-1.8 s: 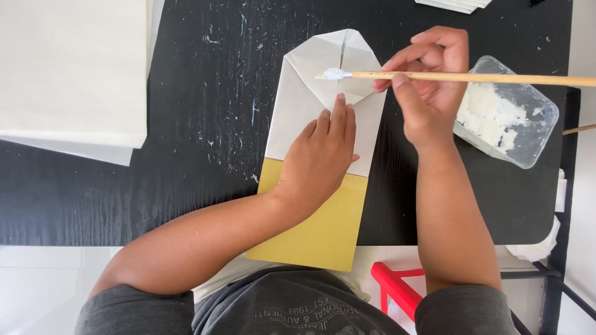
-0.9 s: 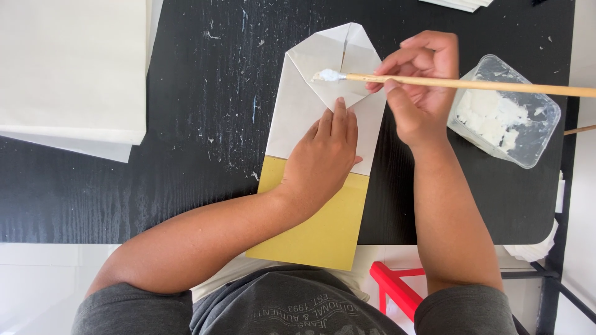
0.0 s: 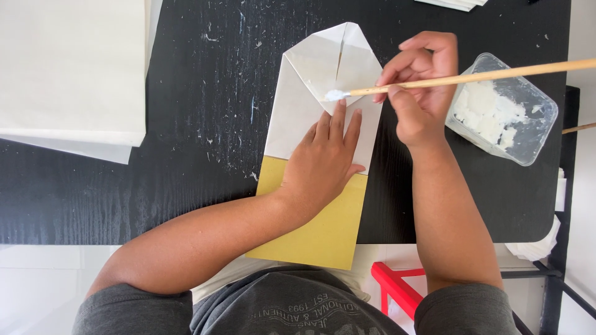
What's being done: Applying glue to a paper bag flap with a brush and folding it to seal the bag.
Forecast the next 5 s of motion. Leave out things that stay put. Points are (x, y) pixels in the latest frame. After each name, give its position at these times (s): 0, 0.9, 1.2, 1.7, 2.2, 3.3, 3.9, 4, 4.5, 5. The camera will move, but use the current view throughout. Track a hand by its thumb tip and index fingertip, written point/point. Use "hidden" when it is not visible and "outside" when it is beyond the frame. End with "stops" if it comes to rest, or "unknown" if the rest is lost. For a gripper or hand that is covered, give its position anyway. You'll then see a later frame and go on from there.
wooden glue brush: (464, 78) (461, 82) (467, 83) (448, 84) (465, 74) (442, 54) (446, 57) (466, 56) (474, 60) (472, 64)
left hand: (360, 170)/(357, 111) (374, 183)/(372, 117) (374, 183)/(372, 119) (373, 182)/(370, 119) (373, 182)/(370, 119) (322, 109)/(335, 94) (325, 108)/(328, 101) stops
right hand: (390, 83)/(406, 53) (386, 85)/(407, 53) (393, 87)/(417, 54) (367, 78)/(385, 52) (386, 87)/(400, 57) (409, 64)/(421, 34) (406, 63)/(421, 36) (417, 64)/(434, 33) (414, 74)/(426, 42) (402, 80)/(410, 48)

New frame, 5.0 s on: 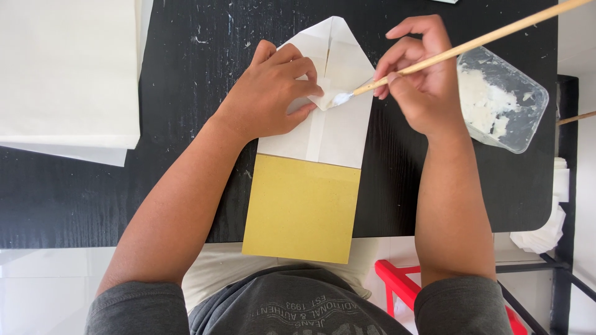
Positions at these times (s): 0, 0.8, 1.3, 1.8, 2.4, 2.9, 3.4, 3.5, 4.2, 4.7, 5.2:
wooden glue brush: (454, 51) (481, 41) (501, 40) (470, 48) (503, 39) (549, 49) (590, 95) (580, 91) (553, 98) (535, 75) (562, 84)
clear plastic glue tub: (496, 99) (496, 99) (496, 99) (496, 99) (496, 99) (496, 99) (496, 99) (496, 99) (493, 99) (492, 74) (518, 53)
right hand: (388, 71)/(393, 39) (398, 74)/(397, 37) (408, 67)/(412, 36) (380, 74)/(384, 47) (415, 62)/(420, 31) (481, 20)/(471, 20) (575, 77)/(565, 34) (575, 84)/(565, 48) (479, 119)/(545, 91) (463, 113)/(535, 64) outside

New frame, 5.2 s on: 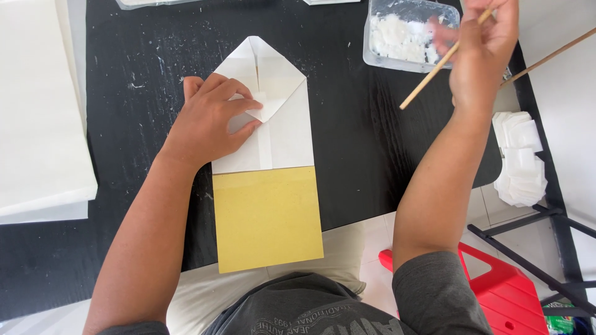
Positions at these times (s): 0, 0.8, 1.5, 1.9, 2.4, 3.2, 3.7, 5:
wooden glue brush: (453, 50) (424, 9) (426, 4) outside (426, 34) stops
white and yellow paper bag: (264, 158) (263, 160) (262, 159) (263, 157) (262, 160) (264, 159) (263, 158) (263, 140)
left hand: (256, 123)/(258, 110) (257, 119)/(261, 97) (249, 115)/(252, 97) (249, 113)/(252, 95) (252, 102)/(247, 87) (254, 118)/(244, 85) (237, 114)/(227, 105) (262, 102)/(251, 67)
right hand: (473, 15)/(472, 11) (418, 31)/(441, 2) (422, 26)/(445, 3) (435, 17)/outside (269, 107)/(261, 72) (278, 105)/(269, 75) (295, 172)/(270, 79) (259, 91)/(254, 67)

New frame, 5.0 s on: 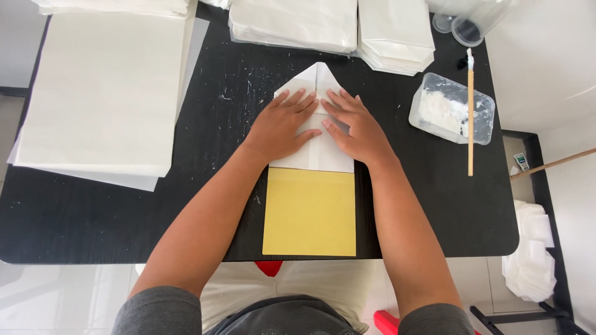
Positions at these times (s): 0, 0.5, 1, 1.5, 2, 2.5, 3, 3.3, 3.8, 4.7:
left hand: (321, 132)/(318, 104) (303, 124)/(301, 110) (302, 124)/(300, 110) (312, 128)/(303, 100) (324, 131)/(314, 95) (325, 133)/(312, 97) (341, 153)/(332, 112) (340, 152)/(325, 106) (330, 141)/(320, 101) (319, 136)/(316, 100)
right hand: (322, 122)/(322, 104) (317, 119)/(315, 99) (333, 119)/(338, 98) (332, 123)/(331, 98) (323, 125)/(330, 101) (334, 119)/(329, 98) (337, 116)/(331, 98) (337, 115)/(331, 98) (330, 122)/(327, 99) (339, 119)/(341, 94)

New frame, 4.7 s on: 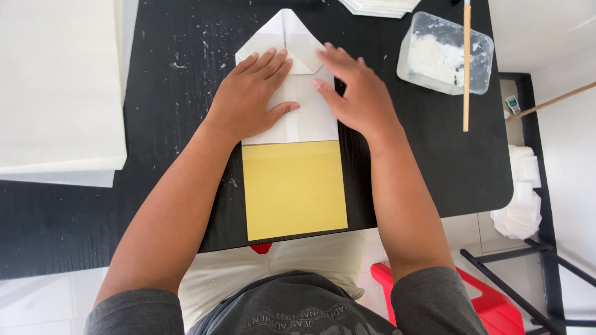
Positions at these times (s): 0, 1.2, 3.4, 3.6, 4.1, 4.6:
wooden glue brush: (467, 61) (484, 42) (490, 60) (489, 61) (567, 70) (401, 50)
white and yellow paper bag: (291, 132) (292, 136) (288, 133) (288, 133) (288, 131) (297, 156)
left hand: (297, 103)/(289, 60) (284, 97)/(281, 63) (282, 96)/(278, 62) (282, 96)/(278, 63) (274, 71)/(256, 22) (286, 101)/(265, 47)
right hand: (317, 82)/(317, 50) (498, 57)/(464, 46) (529, 48)/(523, 53) (527, 47)/(515, 54) (549, 55)/(548, 36) (405, 45)/(411, 32)

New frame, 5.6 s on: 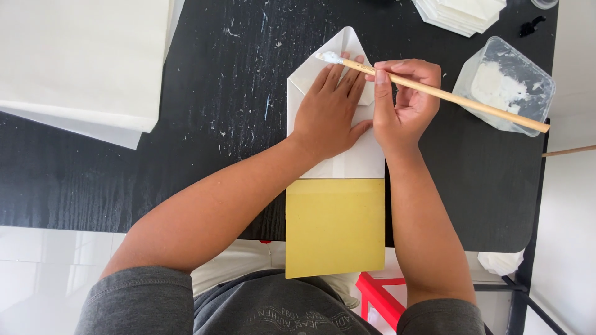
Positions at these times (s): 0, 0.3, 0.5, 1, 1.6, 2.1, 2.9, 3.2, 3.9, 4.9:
wooden glue brush: (433, 91) (430, 90) (437, 93) (432, 91) (439, 94) (434, 86) (432, 83) (440, 88) (450, 83) (436, 95)
right hand: (379, 72)/(394, 71) (379, 69)/(392, 68) (382, 70)/(394, 71) (382, 70)/(394, 68) (390, 71)/(403, 71) (388, 66)/(400, 64) (386, 65)/(398, 63) (394, 65)/(407, 62) (405, 60)/(418, 56) (399, 67)/(407, 60)

